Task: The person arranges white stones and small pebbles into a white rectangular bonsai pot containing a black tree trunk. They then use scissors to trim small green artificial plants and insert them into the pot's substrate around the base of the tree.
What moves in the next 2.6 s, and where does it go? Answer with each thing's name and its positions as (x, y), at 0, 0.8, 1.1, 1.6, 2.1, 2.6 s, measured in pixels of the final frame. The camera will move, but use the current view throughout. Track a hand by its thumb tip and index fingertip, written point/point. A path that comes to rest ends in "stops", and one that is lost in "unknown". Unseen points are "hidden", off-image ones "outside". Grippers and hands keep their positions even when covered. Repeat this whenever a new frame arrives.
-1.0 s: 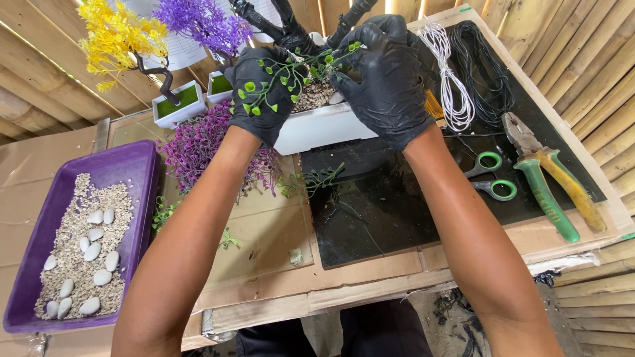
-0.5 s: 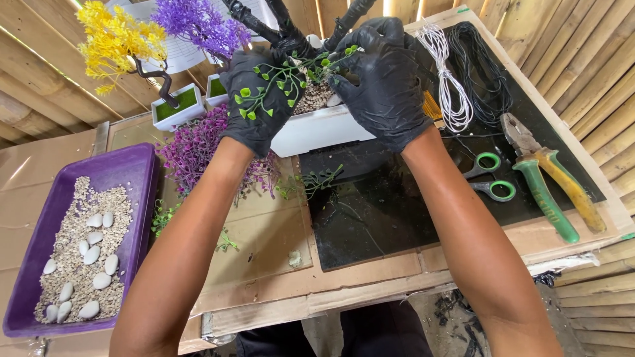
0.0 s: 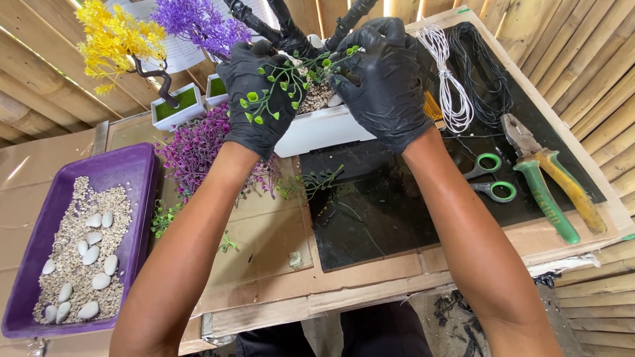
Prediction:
left hand: (229, 57)/(266, 46) (270, 66)/(264, 66) (287, 65)/(277, 45) (269, 79)/(273, 77) (248, 125)/(247, 104) (209, 184)/(206, 163)
right hand: (327, 74)/(353, 32) (336, 80)/(344, 66) (334, 79)/(344, 54) (339, 75)/(342, 56) (374, 64)/(366, 39) (335, 177)/(321, 169)

